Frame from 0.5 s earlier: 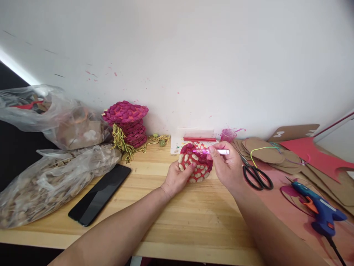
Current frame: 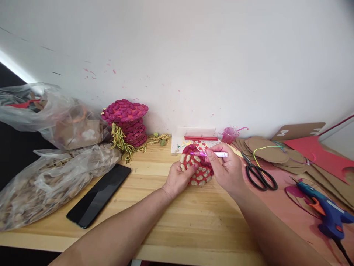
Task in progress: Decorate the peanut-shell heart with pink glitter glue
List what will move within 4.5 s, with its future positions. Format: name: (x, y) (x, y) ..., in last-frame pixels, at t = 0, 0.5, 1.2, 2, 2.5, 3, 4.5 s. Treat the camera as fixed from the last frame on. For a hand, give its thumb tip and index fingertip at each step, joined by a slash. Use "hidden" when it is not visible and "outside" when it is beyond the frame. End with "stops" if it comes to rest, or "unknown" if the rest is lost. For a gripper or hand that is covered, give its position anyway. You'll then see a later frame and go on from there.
right hand: (208, 151)/(209, 155) (211, 147)/(213, 151) (204, 154)/(206, 156) (205, 153)/(206, 155) (205, 153)/(206, 155) (207, 151)/(209, 154) (202, 156)/(203, 156)

